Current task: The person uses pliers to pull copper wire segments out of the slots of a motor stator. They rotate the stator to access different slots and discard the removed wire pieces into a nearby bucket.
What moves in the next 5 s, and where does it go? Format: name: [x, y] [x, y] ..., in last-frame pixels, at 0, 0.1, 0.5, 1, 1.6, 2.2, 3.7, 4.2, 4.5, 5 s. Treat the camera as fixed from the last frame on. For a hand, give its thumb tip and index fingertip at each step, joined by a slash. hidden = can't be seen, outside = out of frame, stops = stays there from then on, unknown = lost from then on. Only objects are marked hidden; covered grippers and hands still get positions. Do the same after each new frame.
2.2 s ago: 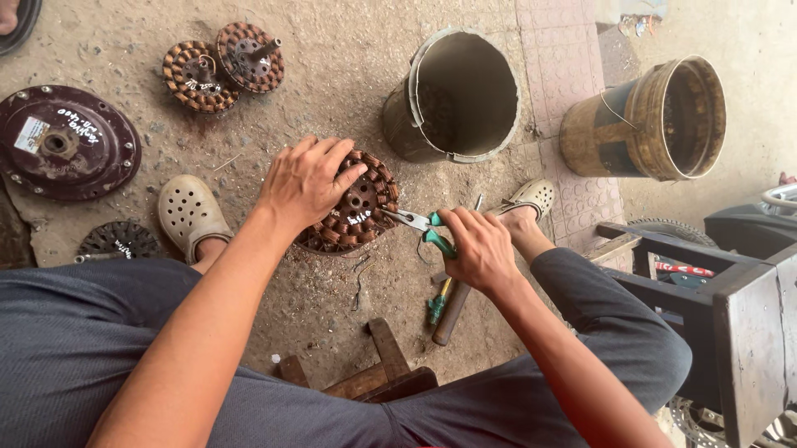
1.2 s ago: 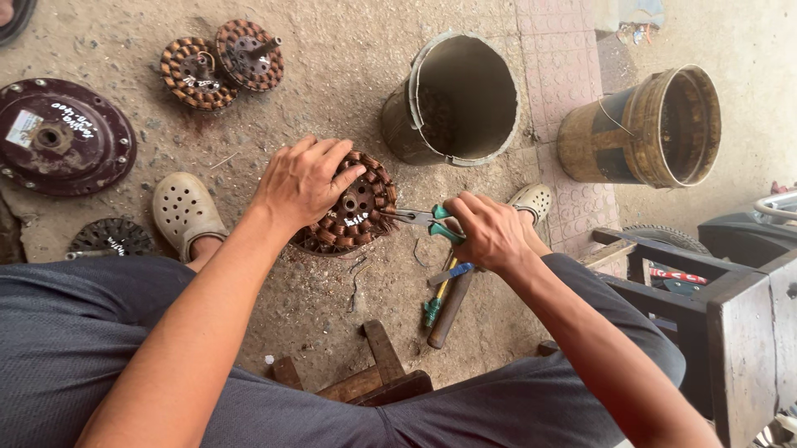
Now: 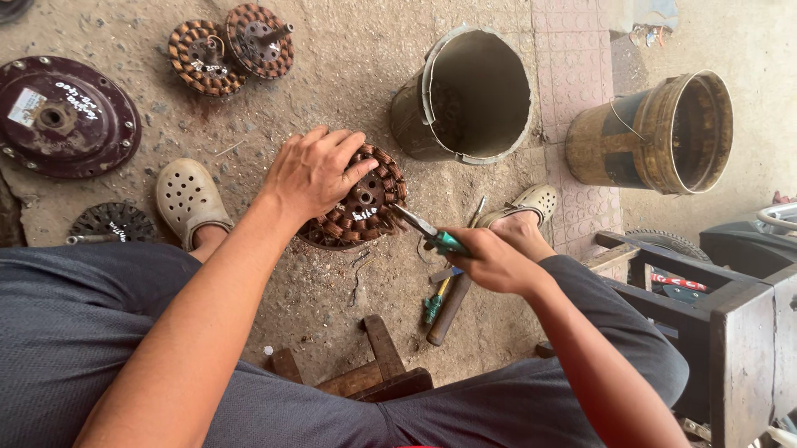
green-handled pliers: [433, 235] [431, 237] [438, 228] [421, 256] [490, 186] [423, 215] [396, 228] [388, 243] [399, 231] [405, 239]
copper-wound motor stator: [361, 197] [362, 195] [360, 195] [356, 194] [348, 197] [342, 182] [334, 168] stops
copper wire piece: hidden hidden hidden [384, 234] [495, 136] hidden hidden hidden hidden hidden
left hand: [374, 164]/[359, 138] [373, 164]/[359, 137] [374, 163]/[358, 138] [373, 163]/[361, 135] [365, 173]/[356, 134] [346, 151]/[311, 138] [357, 146]/[327, 110] stops
right hand: [450, 260]/[436, 233] [442, 266]/[426, 246] [456, 240]/[434, 243] [444, 265]/[440, 247] [485, 214]/[487, 197] [429, 253]/[419, 237] [394, 235]/[393, 218] [400, 226]/[380, 247] [451, 252]/[400, 241] [423, 236]/[420, 227]

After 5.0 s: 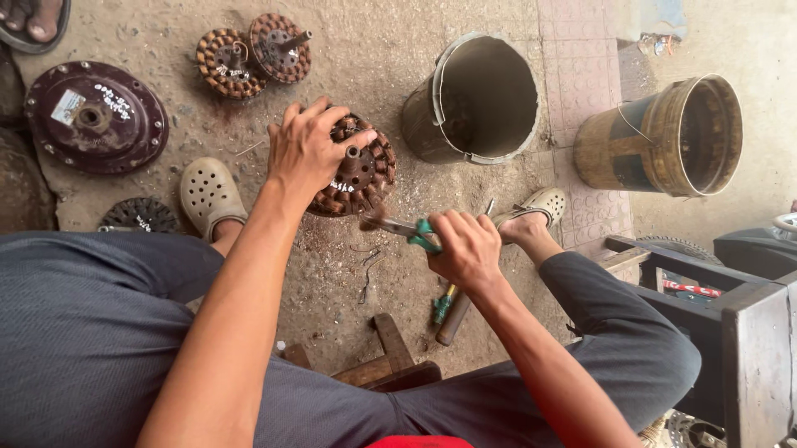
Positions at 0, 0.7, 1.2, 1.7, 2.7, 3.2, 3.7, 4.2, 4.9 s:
green-handled pliers: [416, 233] [515, 152] [446, 226] [439, 207] [431, 201] [418, 216] [421, 206] [410, 226] [422, 208]
copper wire piece: [372, 219] [521, 107] hidden hidden hidden hidden hidden hidden hidden
right hand: [433, 230]/[430, 220] [506, 190]/[518, 158] [460, 247]/[449, 229] [452, 230]/[437, 199] [432, 202]/[422, 193] [417, 228]/[418, 248] [430, 219]/[444, 212] [434, 246]/[401, 255] [431, 222]/[435, 195]

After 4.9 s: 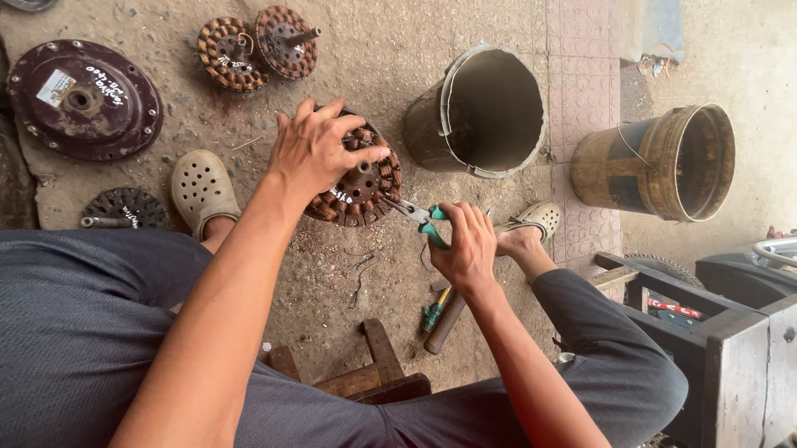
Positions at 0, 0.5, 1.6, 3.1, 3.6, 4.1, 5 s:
green-handled pliers: [425, 219] [430, 222] [484, 222] [436, 223] [436, 259] [420, 288] [413, 272]
copper-wound motor stator: [355, 173] [356, 173] [353, 174] [353, 198] [351, 221] stops
left hand: [386, 160]/[359, 123] [388, 159]/[360, 122] [385, 157]/[359, 123] [344, 181]/[294, 156] [344, 168]/[294, 147] [362, 187]/[309, 143] [368, 186]/[316, 142]
right hand: [433, 233]/[440, 207] [450, 241]/[421, 248] [474, 247]/[464, 222] [411, 214]/[403, 216] [421, 279]/[413, 261] [423, 310]/[416, 278] [433, 291]/[413, 258]

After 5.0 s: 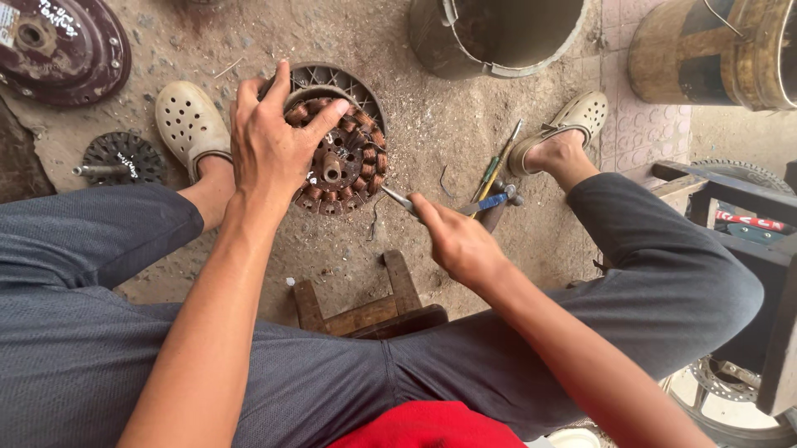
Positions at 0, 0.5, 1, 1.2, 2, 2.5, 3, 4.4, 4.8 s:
green-handled pliers: [411, 207] [399, 207] [403, 224] [404, 224] [409, 218] [416, 215] [415, 208] [421, 210] [403, 219]
copper-wound motor stator: [334, 157] [327, 156] [326, 153] [326, 153] [331, 156] [332, 158] [329, 155] [309, 143] [307, 143]
left hand: [343, 113]/[280, 67] [342, 107]/[276, 64] [340, 107]/[278, 62] [340, 106]/[279, 58] [344, 112]/[284, 63] [344, 111]/[280, 62] [343, 110]/[284, 64] [341, 114]/[302, 49] [342, 113]/[300, 51]
right hand: [436, 226]/[408, 191] [415, 224]/[411, 207] [426, 221]/[380, 217] [454, 238]/[389, 224] [408, 240]/[411, 239] [460, 231]/[401, 244] [430, 221]/[435, 203] [426, 241]/[416, 189] [410, 249]/[397, 198]

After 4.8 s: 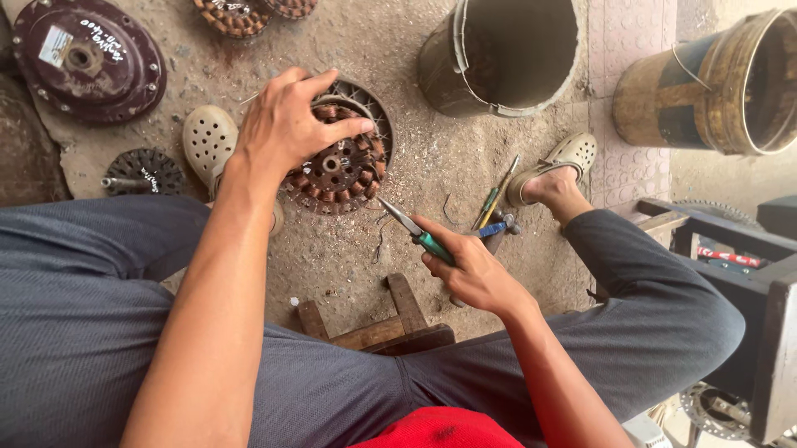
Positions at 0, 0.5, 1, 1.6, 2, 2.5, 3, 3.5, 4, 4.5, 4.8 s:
green-handled pliers: [420, 234] [416, 224] [413, 217] [375, 249] [387, 239] [373, 245] [381, 241] [381, 240] [394, 246] [389, 236] [388, 241]
left hand: [368, 134]/[331, 76] [370, 136]/[330, 76] [368, 133]/[329, 73] [363, 150]/[329, 76] [367, 146]/[326, 69] [366, 143]/[320, 78] [366, 138]/[298, 76] [364, 130]/[286, 70] [363, 134]/[288, 82] stops
right hand: [426, 262]/[414, 214] [427, 241]/[417, 203] [424, 227]/[416, 210] [369, 257]/[355, 271] [377, 251]/[396, 256] [357, 253]/[366, 274] [357, 248]/[375, 262] [383, 264]/[400, 266] [390, 275]/[388, 275] [397, 227]/[380, 259] [404, 227]/[376, 262]

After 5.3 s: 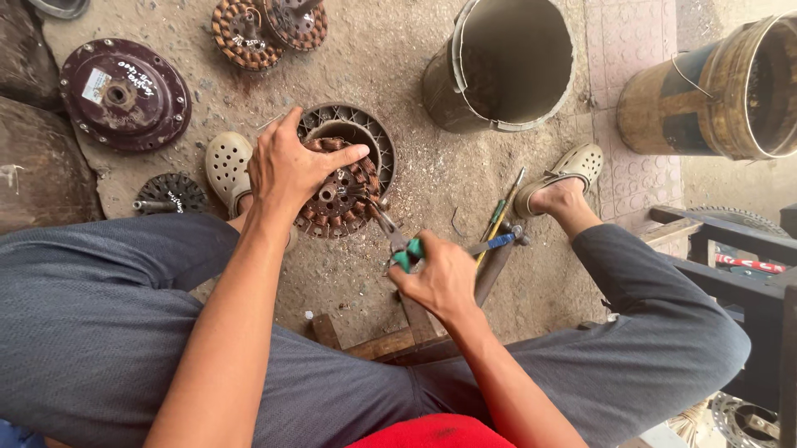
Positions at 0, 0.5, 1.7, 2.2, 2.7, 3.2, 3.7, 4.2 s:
green-handled pliers: [400, 246] [403, 240] [537, 182] [545, 163] [545, 161] [557, 134] [535, 154] [514, 186]
copper wire piece: [377, 205] [381, 204] [534, 133] [528, 134] [529, 130] [563, 98] [532, 117] [509, 131]
right hand: [403, 269]/[419, 264] [409, 259]/[418, 230] [523, 207]/[523, 189] [544, 194]/[547, 172] [547, 175]/[553, 167] [564, 165]/[568, 141] [557, 187]/[539, 178] [528, 218]/[526, 214]

